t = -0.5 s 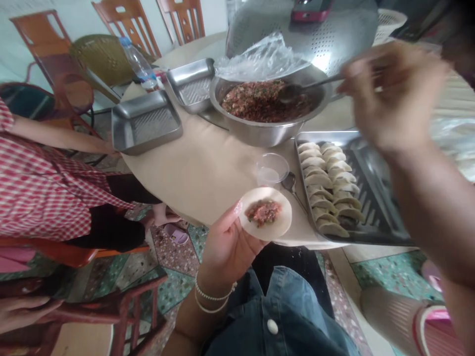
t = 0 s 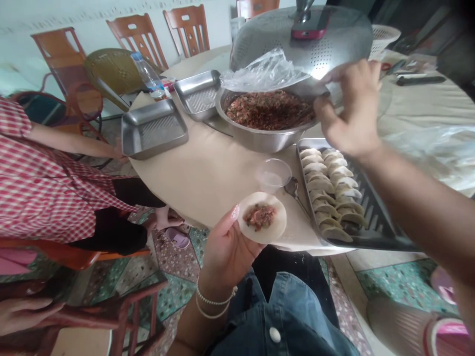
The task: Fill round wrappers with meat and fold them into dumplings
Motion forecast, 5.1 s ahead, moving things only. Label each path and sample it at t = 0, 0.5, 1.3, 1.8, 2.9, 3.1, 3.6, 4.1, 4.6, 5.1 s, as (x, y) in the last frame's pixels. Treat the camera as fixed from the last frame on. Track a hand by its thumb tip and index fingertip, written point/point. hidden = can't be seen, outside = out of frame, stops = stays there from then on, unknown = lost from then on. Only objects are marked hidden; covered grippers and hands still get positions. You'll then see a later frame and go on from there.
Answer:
long metal spoon: (315, 99) (314, 109) stops
round dumpling wrapper with meat filling: (261, 218) (253, 215) (253, 207) (254, 212) (270, 220) (256, 213) (262, 216) (266, 215) (264, 218) (265, 224)
left hand: (240, 205)/(261, 196) (232, 205)/(252, 195) (231, 199)/(251, 183) (232, 203)/(254, 193) (246, 206)/(272, 197) (231, 203)/(257, 191) (237, 203)/(268, 191) (237, 205)/(273, 205) (236, 205)/(271, 197) (233, 206)/(270, 200)
right hand: (315, 101)/(312, 90) (269, 194)/(267, 178) (280, 268)/(271, 237) (277, 202)/(274, 177) (279, 236)/(267, 197) (273, 191)/(269, 171) (278, 243)/(265, 199) (269, 306)/(257, 250) (282, 295)/(272, 262) (295, 266)/(293, 261)

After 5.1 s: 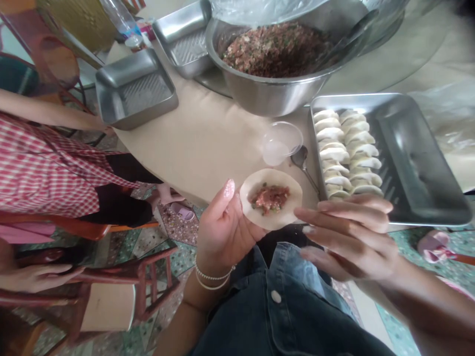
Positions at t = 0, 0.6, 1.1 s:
round dumpling wrapper with meat filling: (271, 199) (283, 207) (277, 215)
left hand: (233, 179)/(278, 171) (248, 190)/(289, 176) (254, 199)/(298, 192)
right hand: (303, 242)/(302, 238) (294, 218)/(288, 218) (287, 206)/(286, 200)

